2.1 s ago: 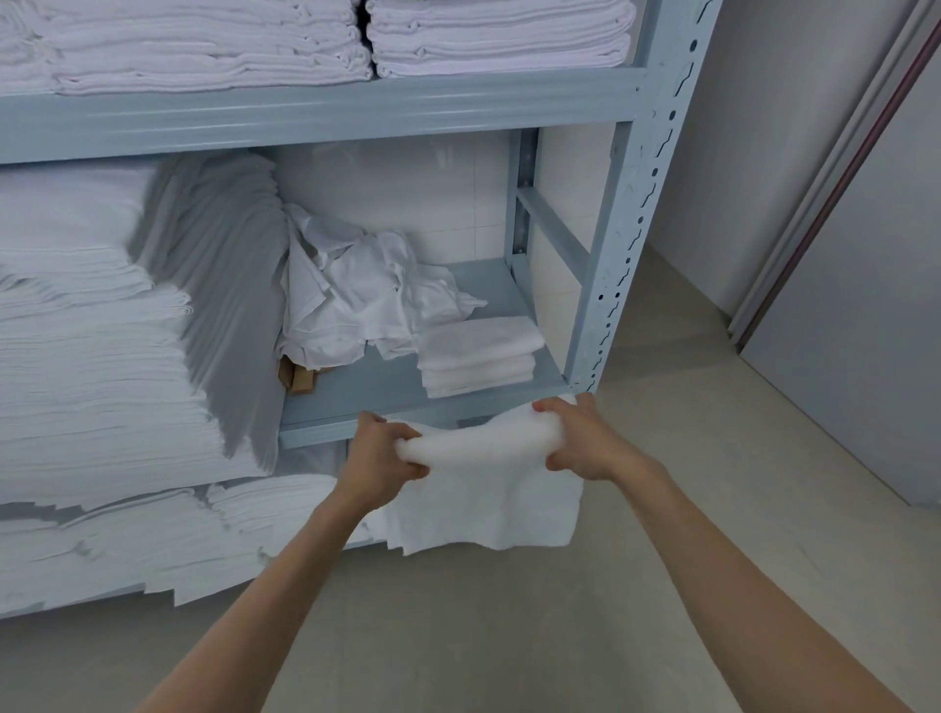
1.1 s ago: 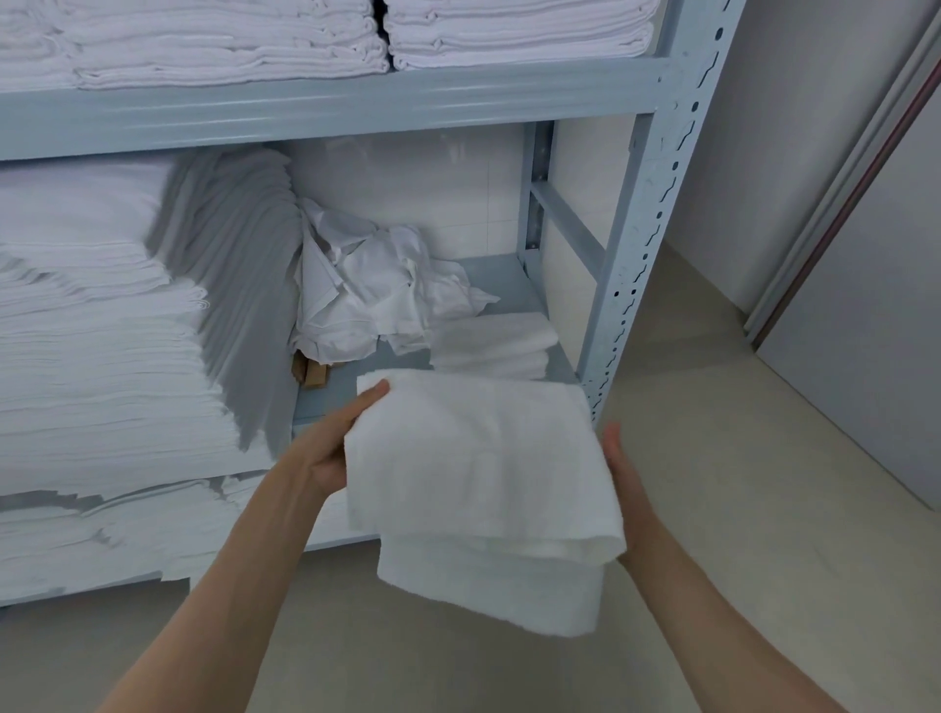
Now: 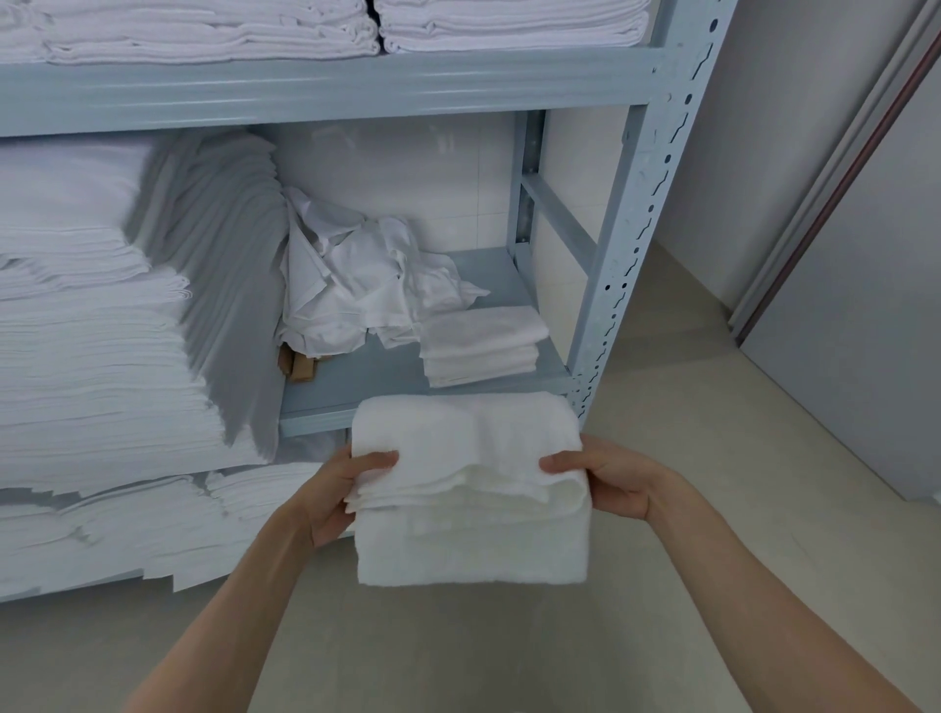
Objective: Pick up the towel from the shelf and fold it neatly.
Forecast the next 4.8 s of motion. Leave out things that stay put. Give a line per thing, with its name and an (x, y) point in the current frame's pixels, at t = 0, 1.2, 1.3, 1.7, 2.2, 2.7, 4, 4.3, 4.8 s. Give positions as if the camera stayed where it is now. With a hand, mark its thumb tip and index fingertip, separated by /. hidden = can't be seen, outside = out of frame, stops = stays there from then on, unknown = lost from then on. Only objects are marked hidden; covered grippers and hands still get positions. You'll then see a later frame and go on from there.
white towel: (470, 485) (450, 409) (442, 413) (438, 423) (479, 333) (485, 283) (487, 324) (488, 322) (481, 318)
left hand: (403, 463)/(413, 448) (337, 402)/(365, 406) (330, 396)/(363, 400) (369, 398)/(382, 403) (419, 326)/(435, 340) (441, 286)/(435, 291) (476, 314)/(464, 302) (475, 310)/(463, 295) (407, 285)/(410, 287)
right hand: (538, 469)/(521, 448) (544, 401)/(536, 402) (545, 392)/(527, 396) (508, 415)/(503, 415) (535, 329)/(525, 334) (527, 271)/(526, 271) (493, 306)/(501, 302) (493, 305)/(500, 296) (450, 284)/(448, 278)

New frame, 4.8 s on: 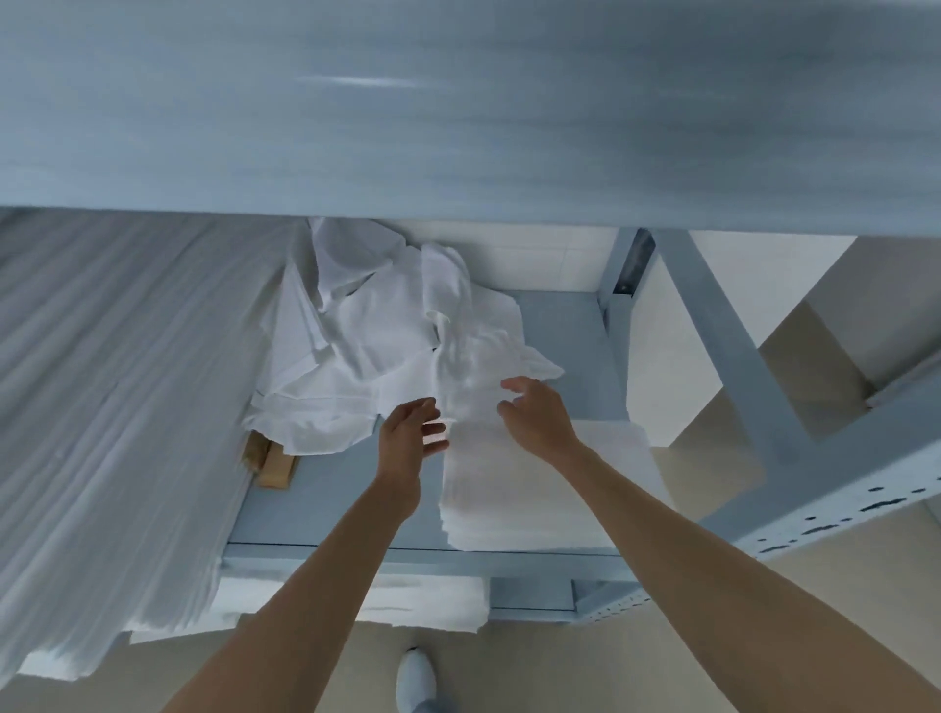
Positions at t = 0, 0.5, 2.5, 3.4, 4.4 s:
white towel: (459, 338) (455, 350) (315, 518) outside outside
left hand: (433, 406)/(438, 405) (386, 405)/(400, 402) (249, 446)/(269, 442) outside outside
right hand: (505, 407)/(503, 387) (427, 394)/(431, 377) (400, 418)/(336, 453) outside outside

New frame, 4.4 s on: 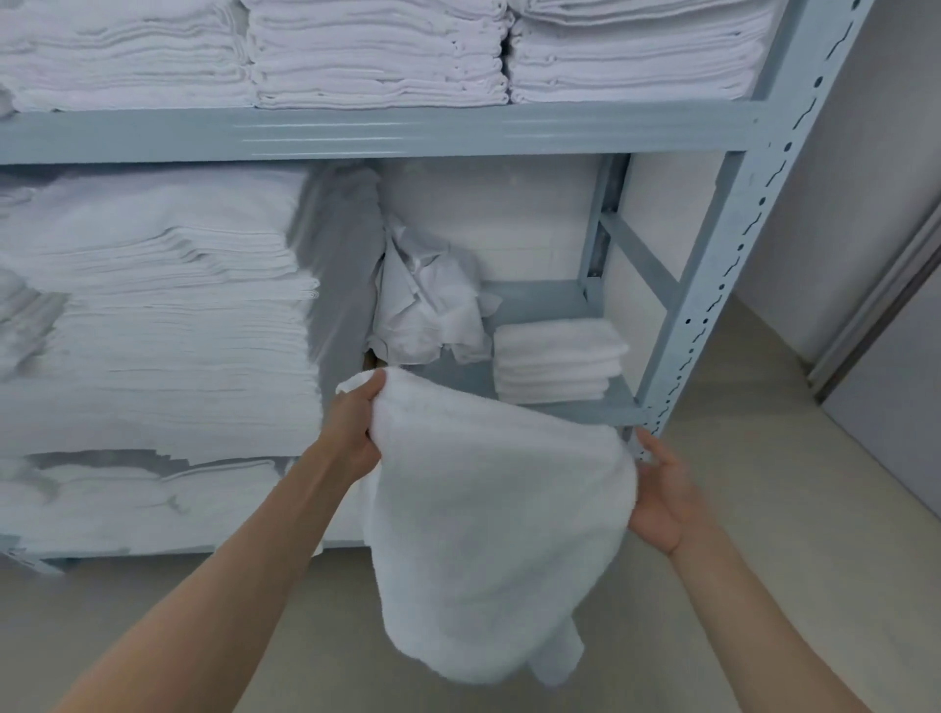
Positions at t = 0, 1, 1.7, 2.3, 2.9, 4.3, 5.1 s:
white towel: (493, 522) (526, 552) (553, 527) (559, 505) (590, 507) (573, 469) (598, 550)
left hand: (386, 375)/(397, 381) (428, 408)/(411, 411) (432, 412)/(450, 396) (412, 380)/(412, 375) (471, 436)/(475, 418) (450, 355)/(450, 366) (589, 424)/(574, 441)
right hand: (627, 431)/(589, 435) (669, 495)/(655, 499) (724, 461)/(707, 446) (787, 445)/(767, 420) (811, 453)/(780, 435) (754, 429)/(783, 455) (618, 439)/(633, 457)

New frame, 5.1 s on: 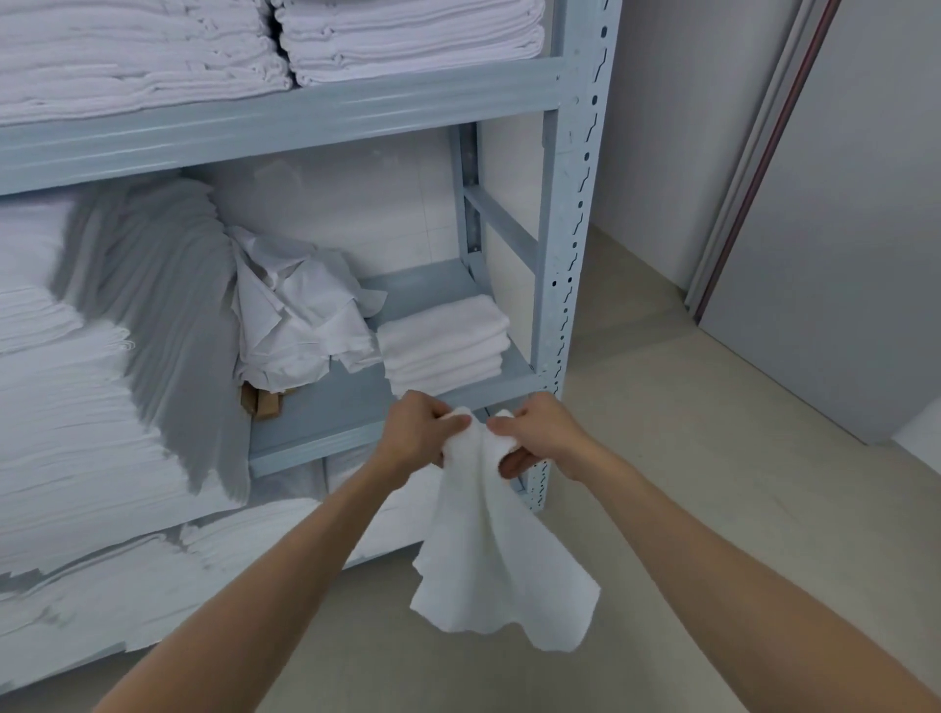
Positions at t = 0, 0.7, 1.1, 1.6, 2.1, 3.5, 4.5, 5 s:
white towel: (493, 544) (485, 500) (488, 531) (484, 456) (429, 461) (352, 535) (364, 500) (357, 495)
left hand: (462, 418)/(451, 439) (505, 411)/(500, 424) (448, 432)/(467, 416) (401, 420)/(409, 400) (404, 390)/(418, 366) (301, 421)/(316, 437) (308, 505)/(295, 464) (255, 406)/(261, 399)
right hand: (493, 426)/(508, 441) (480, 411)/(511, 412) (514, 478)/(514, 454) (545, 412)/(576, 394) (439, 421)/(441, 371) (421, 474)/(405, 501) (410, 476)/(408, 442) (459, 380)/(426, 415)

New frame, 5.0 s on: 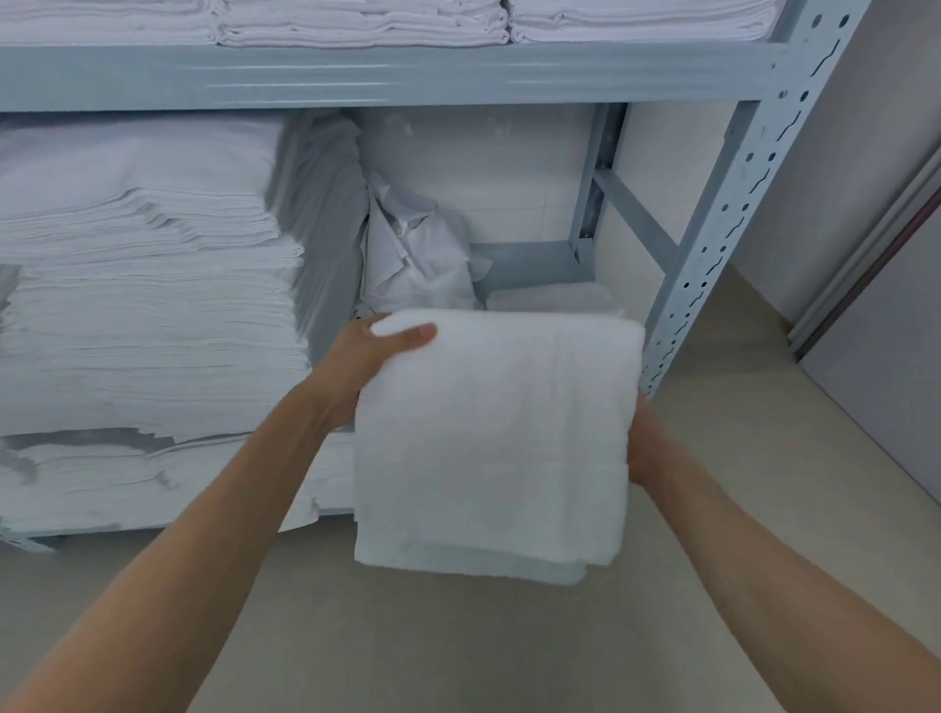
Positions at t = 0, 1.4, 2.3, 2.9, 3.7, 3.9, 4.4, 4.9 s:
white towel: (497, 441) (532, 385) (545, 436) (593, 407) (590, 383) (576, 346) (557, 276) (553, 298)
left hand: (437, 338)/(427, 334) (454, 370)/(467, 378) (496, 416)/(489, 382) (516, 400)/(527, 401) (549, 357)/(534, 369) (529, 320)/(524, 333) (513, 261)/(509, 271) (514, 286)/(497, 272)
right hand: (606, 358)/(572, 384) (607, 319)/(574, 331) (629, 427)/(614, 409) (705, 388)/(672, 393) (664, 369)/(655, 362) (645, 329)/(636, 327) (613, 254)/(626, 251) (604, 278)/(615, 258)

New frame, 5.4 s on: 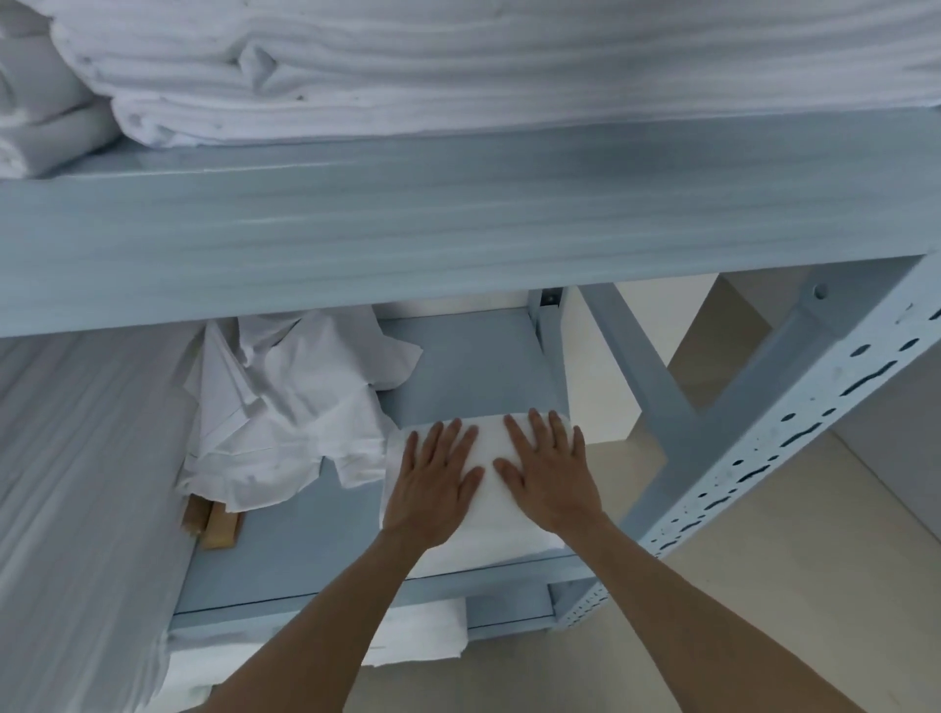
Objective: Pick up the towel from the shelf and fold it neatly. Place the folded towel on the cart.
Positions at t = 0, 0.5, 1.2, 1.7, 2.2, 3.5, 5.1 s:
white towel: (485, 485) (487, 486) (497, 508) (497, 508) (497, 508) (486, 465) (495, 570)
stack of folded white towels: (493, 556) (493, 556) (493, 556) (493, 556) (493, 556) (490, 525) (487, 655)
left hand: (476, 467)/(469, 425) (477, 468)/(469, 426) (418, 473)/(441, 453) outside outside (400, 480)/(389, 478) (386, 590)/(423, 612)
right hand: (500, 456)/(514, 414) (503, 460)/(515, 418) (569, 471)/(562, 432) outside outside (566, 450)/(568, 461) (599, 581)/(564, 613)

